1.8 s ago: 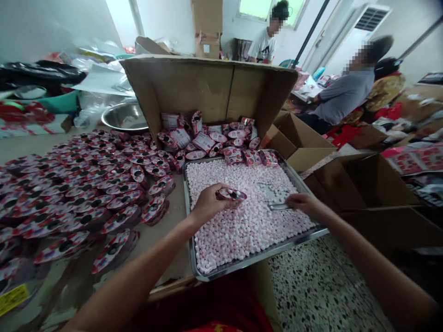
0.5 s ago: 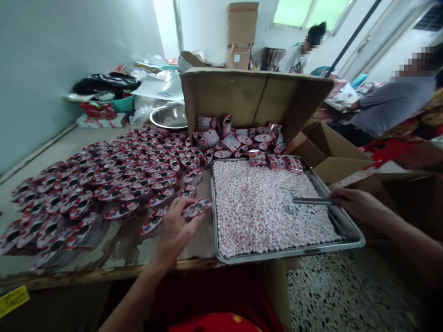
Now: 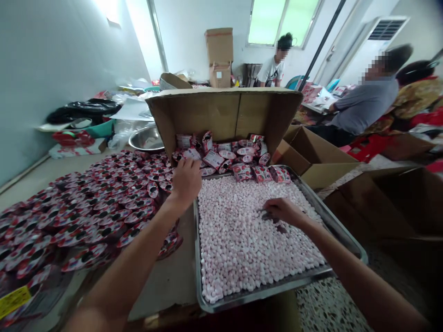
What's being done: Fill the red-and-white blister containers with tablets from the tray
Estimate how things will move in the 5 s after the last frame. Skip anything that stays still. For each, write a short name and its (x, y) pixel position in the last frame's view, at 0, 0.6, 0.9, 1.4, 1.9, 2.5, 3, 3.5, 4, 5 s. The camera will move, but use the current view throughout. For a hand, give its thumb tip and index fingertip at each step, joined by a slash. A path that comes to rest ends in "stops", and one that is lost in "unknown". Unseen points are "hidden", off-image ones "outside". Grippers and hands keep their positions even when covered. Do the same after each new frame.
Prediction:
narrow metal scoop: (264, 213) (269, 202) (258, 208) (270, 207) (250, 202) (244, 201) (254, 204) (284, 240) (245, 226) (275, 208)
red-and-white oval container: (192, 158) (216, 178) (226, 209) (232, 216) (208, 199) (220, 209) (217, 220) (135, 296) (142, 272) (142, 272)
left hand: (203, 175)/(205, 167) (219, 183)/(214, 168) (230, 219)/(228, 204) (227, 225)/(224, 212) (209, 205)/(203, 195) (220, 218)/(215, 207) (217, 234)/(212, 218) (135, 302)/(129, 284) (179, 174)/(165, 169) (243, 230)/(240, 216)
right hand: (266, 210)/(264, 213) (273, 203)/(271, 203) (274, 203)/(271, 204) (290, 199)/(285, 203) (254, 201)/(252, 201) (254, 196)/(251, 197) (272, 197)/(268, 198) (286, 234)/(287, 235) (257, 225)/(257, 226) (297, 199)/(294, 203)

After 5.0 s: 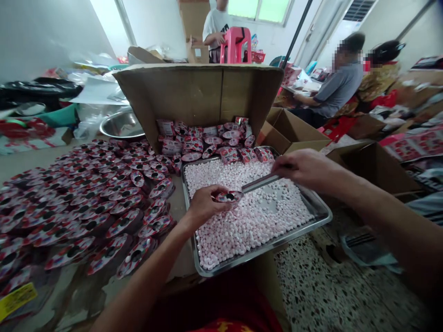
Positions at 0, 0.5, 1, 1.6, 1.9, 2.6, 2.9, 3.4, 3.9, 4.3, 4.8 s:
narrow metal scoop: (260, 183) (239, 191) (236, 188) (271, 173) (283, 181) (165, 240) (151, 221) (134, 206) (127, 201) (282, 184) (302, 201)
red-and-white oval container: (159, 228) (159, 228) (159, 228) (159, 228) (159, 228) (159, 228) (146, 230) hidden hidden hidden hidden
red-and-white oval container: (137, 256) (137, 256) (137, 256) (137, 256) (137, 256) (137, 256) (131, 251) (117, 236) hidden hidden hidden
red-and-white oval container: (227, 196) (203, 187) (211, 197) (226, 195) (215, 203) (49, 314) hidden hidden hidden hidden hidden
red-and-white oval container: (229, 155) (229, 155) (229, 155) (229, 155) (229, 155) (229, 155) (229, 155) (229, 155) (229, 155) (233, 154) (205, 168)
bunch of red-and-white containers: (80, 200) (80, 200) (80, 200) (80, 200) (80, 200) (80, 200) (63, 218) (38, 222) (16, 216) (93, 182) (93, 182)
left hand: (233, 205)/(229, 194) (207, 192)/(203, 183) (218, 202)/(214, 190) (230, 202)/(223, 189) (221, 211)/(213, 197) (86, 308)/(28, 304) (128, 266)/(98, 250) (117, 244)/(100, 226) (103, 229)/(75, 212) (233, 164)/(240, 152) (214, 169)/(210, 162)
right hand: (279, 172)/(277, 176) (241, 191)/(240, 192) (246, 179)/(246, 181) (284, 178)/(286, 181) (279, 188)/(272, 191) (134, 285)/(158, 240) (125, 264)/(150, 217) (118, 244)/(132, 209) (99, 231)/(137, 194) (295, 192)/(290, 193) (317, 195)/(317, 197)

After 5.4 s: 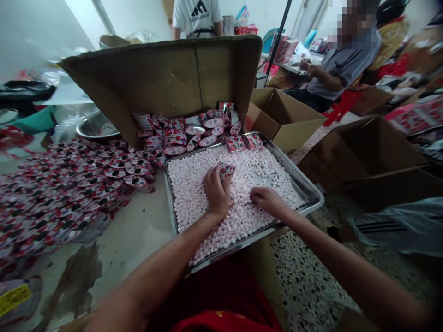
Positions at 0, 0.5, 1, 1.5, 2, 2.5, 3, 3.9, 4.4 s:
narrow metal scoop: (251, 199) (229, 160) (211, 158) (237, 181) (213, 164) (260, 159) (234, 167) (257, 172) (276, 181)
red-and-white oval container: (226, 172) (200, 165) (203, 168) (187, 171) (196, 173) (196, 178) (195, 182) (170, 194) (133, 179)
left hand: (227, 174)/(221, 166) (209, 170)/(205, 162) (208, 174)/(204, 166) (192, 175)/(188, 166) (199, 179)/(197, 170) (199, 187)/(197, 175) (201, 189)/(196, 180) (174, 200)/(165, 192) (145, 172)/(137, 161)
right hand: (253, 198)/(249, 201) (243, 164)/(241, 162) (225, 148)/(221, 153) (242, 180)/(237, 181) (228, 155)/(222, 157) (273, 151)/(270, 155) (244, 167)/(245, 168) (274, 174)/(272, 175) (280, 176)/(279, 180)

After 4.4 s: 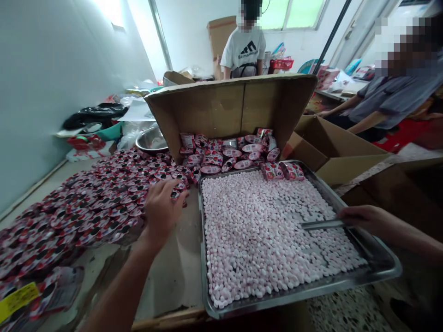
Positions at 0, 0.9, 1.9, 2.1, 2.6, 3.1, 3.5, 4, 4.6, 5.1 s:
narrow metal scoop: (323, 224) (261, 193) (279, 201) (257, 201) (251, 198) (287, 194) (323, 216) (265, 225) (274, 217) (285, 210)
red-and-white oval container: (174, 195) (154, 232) stops
red-and-white oval container: hidden (227, 195) (220, 193) (216, 192) (232, 203) (234, 211) (191, 216) (178, 227) stops
red-and-white oval container: hidden hidden hidden hidden hidden hidden hidden hidden (191, 176) (238, 205)
left hand: (187, 191)/(182, 179) (236, 207)/(232, 194) (226, 202)/(221, 189) (221, 201)/(216, 188) (236, 216)/(232, 201) (239, 222)/(233, 206) (200, 221)/(194, 209) (193, 187)/(187, 183) (197, 174)/(193, 174) (231, 203)/(236, 190)
right hand: (329, 219)/(328, 223) (281, 198)/(279, 193) (286, 202)/(281, 202) (258, 203)/(255, 203) (269, 188)/(262, 189) (307, 189)/(298, 189) (349, 221)/(342, 220) (267, 222)/(261, 224) (281, 219)/(277, 217) (311, 216)/(305, 211)

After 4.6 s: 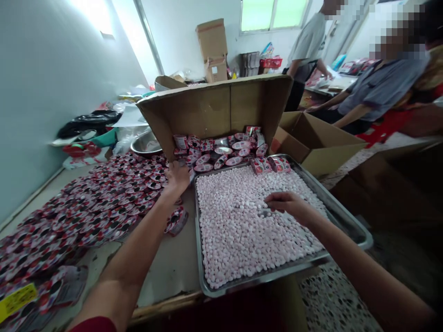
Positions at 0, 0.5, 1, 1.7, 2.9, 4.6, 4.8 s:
narrow metal scoop: (262, 205) (269, 197) (249, 200) (268, 182) (233, 195) (236, 199) (272, 202)
red-and-white oval container: (186, 174) (228, 196) (230, 205) (214, 192) (213, 207) (173, 252) (146, 260)
left hand: (191, 172)/(187, 172) (221, 194)/(226, 183) (225, 209)/(229, 197) (213, 197)/(211, 189) (214, 215)/(211, 203) (172, 266)/(166, 251) (149, 264)/(143, 254)
right hand: (267, 206)/(265, 205) (289, 199)/(286, 196) (260, 196)/(260, 198) (271, 184)/(269, 183) (247, 187)/(244, 188) (251, 195)/(248, 194) (285, 202)/(285, 203)

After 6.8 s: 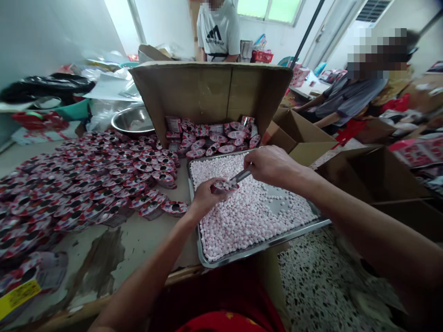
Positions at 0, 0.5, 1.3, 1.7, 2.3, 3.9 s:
narrow metal scoop: (241, 176) (265, 199) (259, 177) (251, 179) (275, 190) (288, 187)
red-and-white oval container: (225, 186) (217, 179) (235, 185) (230, 190) (242, 192) hidden
left hand: (231, 195)/(227, 183) (226, 184)/(216, 177) (241, 193)/(237, 180) (237, 197)/(232, 187) (249, 196)/(242, 184) (242, 176)/(246, 170)
right hand: (251, 169)/(248, 171) (279, 196)/(275, 197) (274, 174)/(271, 175) (265, 170)/(262, 173) (286, 190)/(286, 192) (306, 193)/(298, 190)

